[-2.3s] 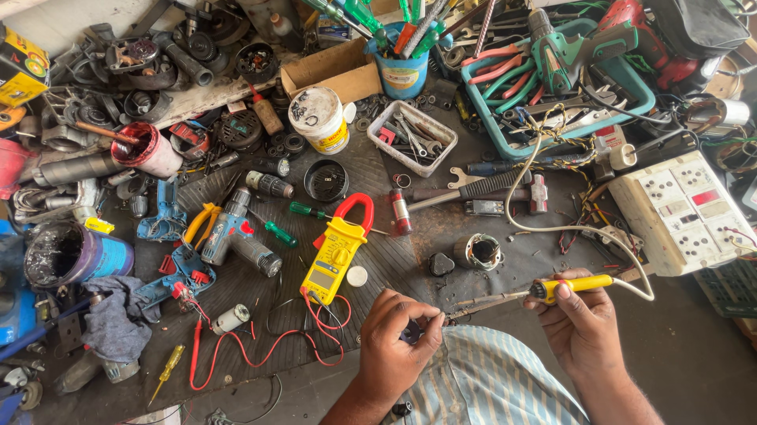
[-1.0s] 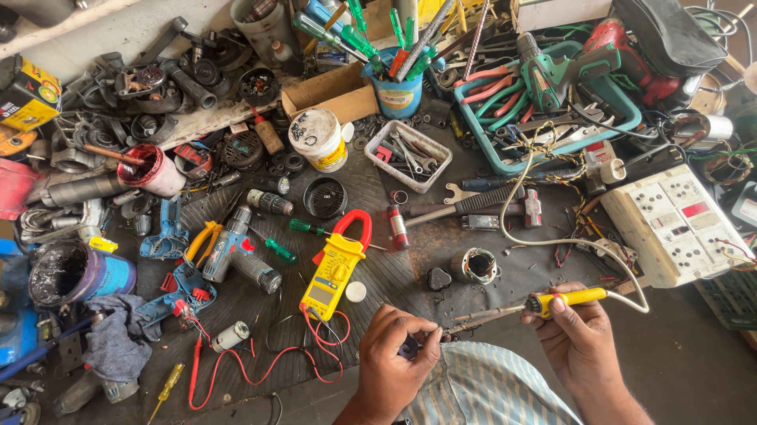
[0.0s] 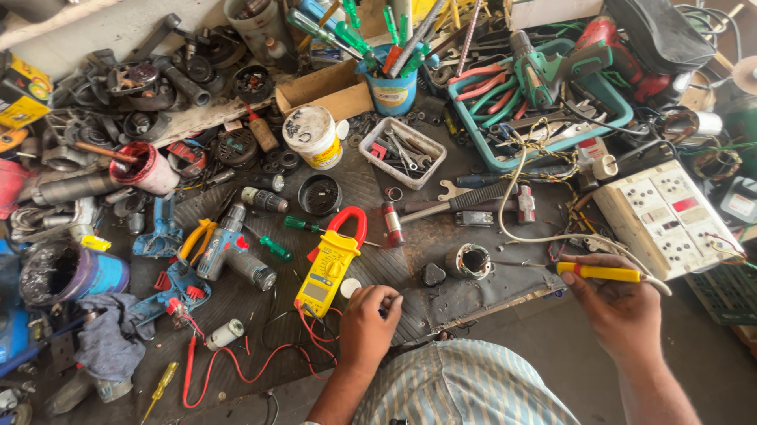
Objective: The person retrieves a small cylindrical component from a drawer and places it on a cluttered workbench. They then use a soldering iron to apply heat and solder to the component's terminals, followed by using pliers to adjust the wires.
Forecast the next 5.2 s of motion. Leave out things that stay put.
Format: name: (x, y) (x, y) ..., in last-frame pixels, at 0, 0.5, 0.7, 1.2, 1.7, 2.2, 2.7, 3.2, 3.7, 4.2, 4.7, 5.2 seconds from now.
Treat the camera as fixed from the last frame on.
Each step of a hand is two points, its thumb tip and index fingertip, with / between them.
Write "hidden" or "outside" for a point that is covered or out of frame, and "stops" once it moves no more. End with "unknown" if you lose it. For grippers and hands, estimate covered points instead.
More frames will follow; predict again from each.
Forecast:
yellow soldering iron: (585, 272) (576, 274) (574, 274) (564, 268) stops
small round flux tin: (350, 288) (350, 288) (350, 288) (350, 288) (350, 288) (367, 293) (400, 355) (404, 369) (388, 356) (390, 346) (411, 345) (423, 331)
small round white lid: (350, 287) (350, 287) (350, 287) (350, 287) (350, 287) (368, 292) (402, 355) (406, 370) (390, 356) (393, 345) (415, 344) (426, 329)
left hand: (401, 299)/(393, 298) (402, 309)/(394, 299) (403, 309)/(394, 298) (405, 312)/(397, 300) (388, 322)/(376, 304) (367, 301)/(366, 287) (399, 363)/(406, 346) (400, 382)/(410, 358) (385, 366)/(395, 337) (392, 365)/(390, 332) (417, 363)/(405, 337) (427, 353)/(415, 325)
right hand: (569, 280)/(577, 263) (562, 282)/(569, 265) (560, 282)/(568, 264) (548, 276)/(555, 255) (526, 301)/(552, 275) (439, 347)/(438, 325) (403, 374)/(398, 342) (404, 391)/(406, 361) (399, 379)/(394, 346) (404, 360)/(400, 330) (426, 354)/(417, 335) (433, 344)/(425, 320)

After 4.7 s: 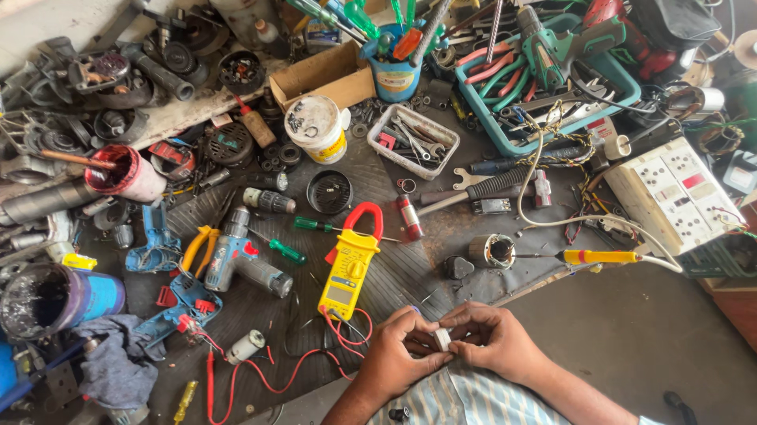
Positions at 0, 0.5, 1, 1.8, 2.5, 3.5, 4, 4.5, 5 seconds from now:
small round flux tin: (441, 340) (452, 325) (451, 324) (447, 318) (444, 328) (435, 307) (407, 277) stops
small round white lid: (445, 339) (456, 323) (455, 323) (453, 317) (454, 327) (445, 307) hidden hidden hidden
left hand: (449, 358)/(433, 332) (459, 347)/(446, 321) (454, 347)/(447, 319) (441, 328)/(423, 302) (436, 333)/(431, 304) (441, 319)/(434, 287) (412, 289)/(406, 246) (403, 284)/(394, 260) (414, 285)/(408, 264)
right hand: (454, 346)/(443, 328) (460, 336)/(448, 312) (456, 331)/(445, 321) (452, 333)/(443, 305) (456, 340)/(444, 314) (476, 324)/(452, 302) (594, 258)/(602, 242) (613, 246)/(629, 236) (609, 237)/(615, 239)

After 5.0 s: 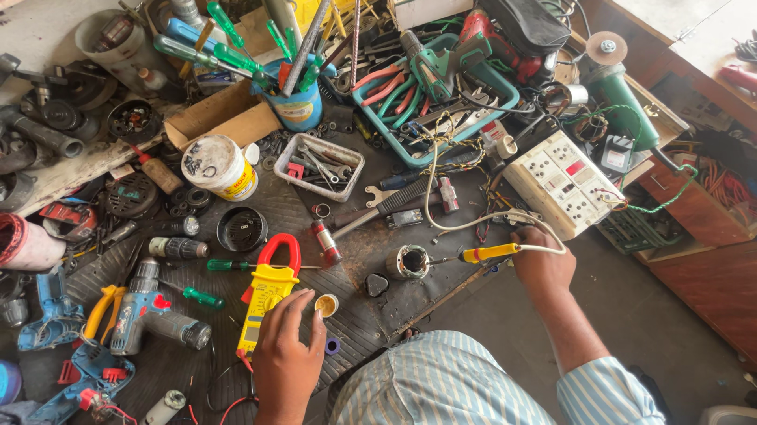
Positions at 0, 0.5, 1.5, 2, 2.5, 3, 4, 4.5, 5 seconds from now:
short blue-grey wire: hidden hidden (488, 315) (405, 340) (347, 343) (347, 355) (348, 326) (356, 361) (333, 355)
black triangular battery pack: (376, 284) (376, 284) (376, 284) (376, 284) (378, 287) (374, 336) (386, 300) (386, 310) (386, 303)
left hand: (319, 314)/(308, 294) (320, 318)/(314, 300) (429, 361)/(435, 338) (378, 350)/(377, 345) (348, 348)/(346, 348) (356, 355)/(354, 352) (349, 332)/(336, 335) (356, 351)/(357, 338) (340, 349)/(344, 323)
right hand: (510, 233)/(517, 233) (512, 243)/(512, 235) (510, 339)/(505, 345) (417, 337)/(418, 341) (373, 305)/(384, 276) (393, 326)/(371, 297) (403, 323)/(393, 308) (415, 318)/(384, 300) (390, 314)/(385, 294)

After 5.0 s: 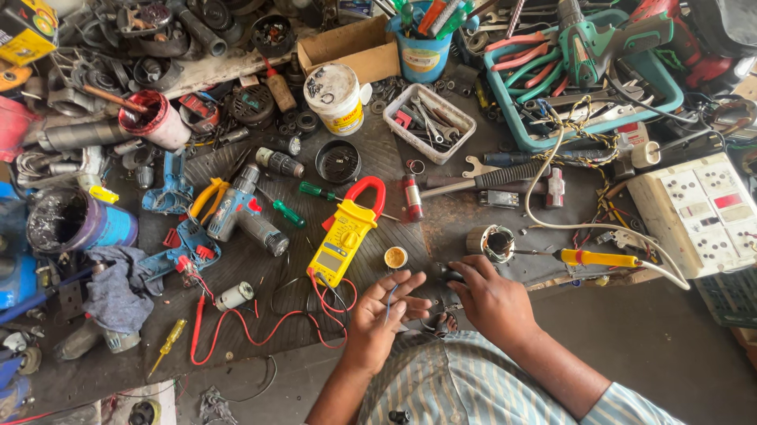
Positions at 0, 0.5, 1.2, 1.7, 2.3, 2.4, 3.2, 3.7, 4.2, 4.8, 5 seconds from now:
small round flux tin: (395, 257) (395, 257) (395, 257) (395, 257) (395, 257) (395, 257) (412, 250) (406, 292) (452, 290) (469, 295) (471, 294)
short blue-grey wire: (388, 305) (401, 299) (397, 299) (382, 312) (363, 317) (355, 314) (318, 299) (336, 316) (391, 338) (416, 347) (419, 346)
black triangular battery pack: (453, 275) (486, 286) (462, 267) stops
left hand: (397, 302)/(407, 280) (421, 302)/(427, 296) (402, 299)/(407, 295) (397, 313)/(403, 308) (386, 317)/(387, 316) (380, 313)/(383, 313) (342, 298)/(346, 290) (378, 299)/(370, 288) (429, 307)/(420, 299) (448, 311)/(437, 308) (450, 311)/(441, 306)
right hand: (454, 287)/(454, 267) (488, 304)/(500, 276) (460, 296)/(472, 260) (426, 324)/(420, 312) (401, 328)/(397, 317) (397, 325)/(393, 315) (415, 266)/(413, 239) (402, 320)/(410, 270) (443, 314)/(457, 276) (460, 319)/(477, 275) (461, 319)/(478, 275)

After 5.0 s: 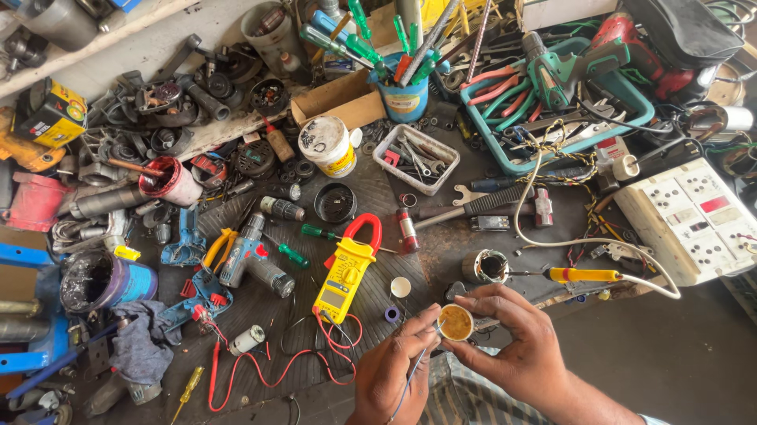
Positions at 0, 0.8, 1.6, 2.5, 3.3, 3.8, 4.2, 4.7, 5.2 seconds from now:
small round flux tin: (454, 322) (459, 322) (461, 325) (461, 327) (461, 327) (464, 321) (495, 303) (519, 312) (456, 348)
short blue-grey wire: (409, 378) (420, 381) (413, 380) (417, 380) (417, 381) (414, 385) (399, 314) (395, 330) (391, 347)
left hand: (437, 340)/(426, 336) (440, 339)/(432, 335) (438, 340)/(432, 332) (442, 343)/(438, 330) (439, 343)/(434, 332) (434, 350)/(431, 337) (400, 294)/(408, 280) (404, 317)/(399, 306) (405, 335)/(398, 337)
right hand: (449, 347)/(460, 303) (455, 346)/(464, 299) (457, 350)/(462, 302) (459, 353)/(459, 304) (460, 356)/(458, 303) (462, 350)/(461, 299) (490, 328)/(491, 286) (513, 335)/(518, 297) (460, 367)/(451, 331)

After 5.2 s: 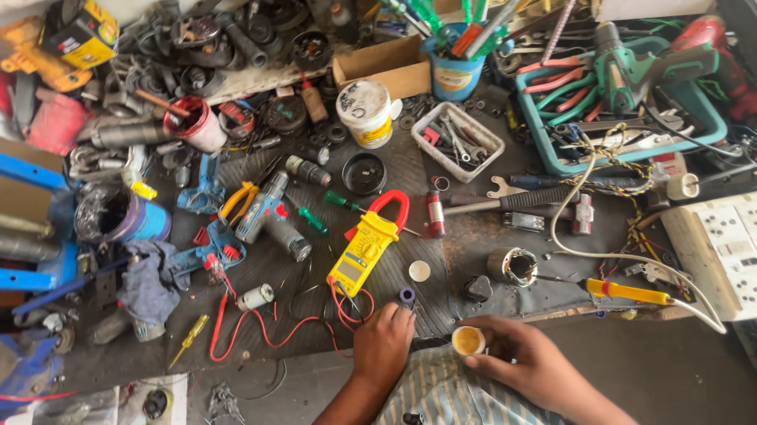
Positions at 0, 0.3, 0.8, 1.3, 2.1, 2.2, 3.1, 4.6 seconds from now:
small round flux tin: (468, 341) (450, 330) (422, 306) (416, 311) stops
short blue-grey wire: (404, 328) (399, 337) (387, 399) outside hidden hidden hidden hidden
left hand: (415, 318)/(407, 320) (409, 329)/(401, 326) (378, 394)/(382, 391) outside outside outside outside/(324, 416) (485, 336)/(473, 343)
right hand: (470, 361)/(465, 323) (445, 350)/(444, 316) (422, 323)/(428, 277) outside outside/(385, 417) outside/(384, 413) (415, 374)/(415, 362) (501, 344)/(511, 353)

